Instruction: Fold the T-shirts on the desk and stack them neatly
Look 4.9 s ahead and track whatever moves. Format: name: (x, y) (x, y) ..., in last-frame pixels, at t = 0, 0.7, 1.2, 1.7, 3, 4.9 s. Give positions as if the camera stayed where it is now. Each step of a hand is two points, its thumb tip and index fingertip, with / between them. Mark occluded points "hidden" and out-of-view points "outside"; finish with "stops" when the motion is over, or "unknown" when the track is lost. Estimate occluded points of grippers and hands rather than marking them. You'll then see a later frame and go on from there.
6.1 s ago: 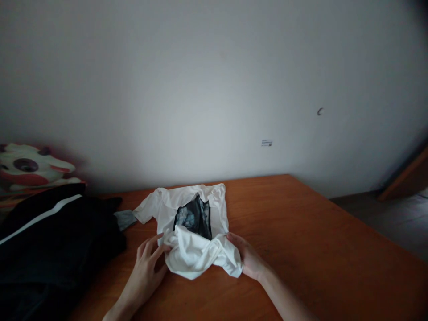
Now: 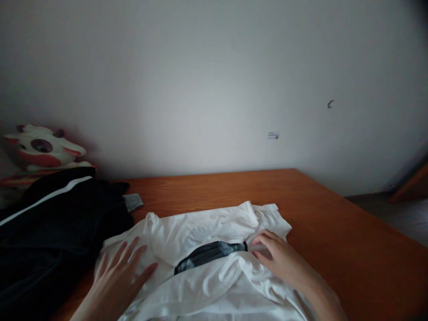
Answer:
white T-shirt with dark print: (204, 263) (208, 260) (207, 255) (206, 252) (207, 252) (206, 248)
right hand: (257, 252)/(253, 249) (254, 248)/(252, 248) (254, 246)/(251, 247) (228, 229)/(226, 211) (268, 193)/(269, 196) (273, 221)/(274, 218)

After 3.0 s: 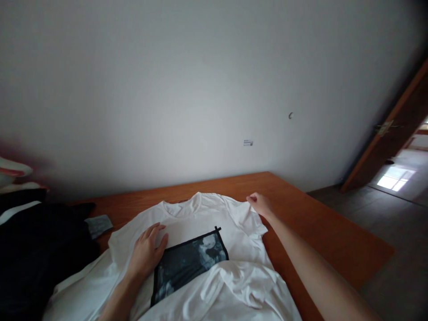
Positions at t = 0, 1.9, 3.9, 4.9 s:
left hand: (165, 234)/(165, 228) (168, 236)/(158, 222) (123, 266)/(135, 255) (153, 229)/(154, 219)
right hand: (246, 198)/(248, 201) (252, 226)/(253, 222) (206, 226)/(211, 212) (227, 211)/(232, 199)

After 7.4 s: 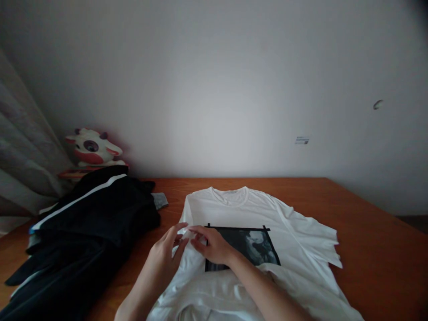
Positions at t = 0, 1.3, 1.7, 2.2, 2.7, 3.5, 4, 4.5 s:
white T-shirt with dark print: (244, 254) (247, 257) (246, 258) (246, 259) (244, 257) (242, 254) (243, 252) (242, 245)
left hand: (187, 239)/(189, 228) (184, 268)/(194, 260) (187, 268)/(191, 256) (187, 267)/(194, 256) stops
right hand: (192, 242)/(186, 230) (217, 219)/(215, 215) (218, 221)/(219, 214) (223, 228)/(220, 220) (193, 208)/(189, 199) (222, 238)/(221, 227) (322, 240)/(315, 238) (323, 245)/(328, 250)

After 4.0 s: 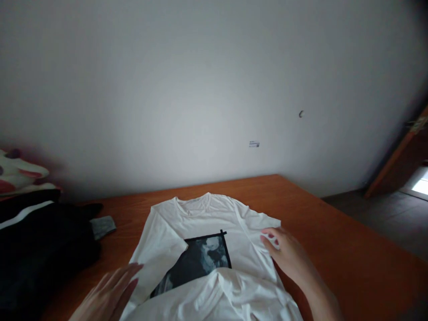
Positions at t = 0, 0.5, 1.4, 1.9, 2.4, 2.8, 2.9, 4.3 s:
white T-shirt with dark print: (197, 266) (200, 258) (193, 260) (192, 263) (192, 266) (192, 266) (192, 265) (191, 259)
right hand: (263, 235)/(261, 234) (269, 239)/(274, 241) (241, 271)/(226, 250) (249, 285)/(243, 263) (254, 306)/(243, 310) (263, 277)/(246, 259) (262, 273)/(246, 258) (256, 264)/(249, 261)

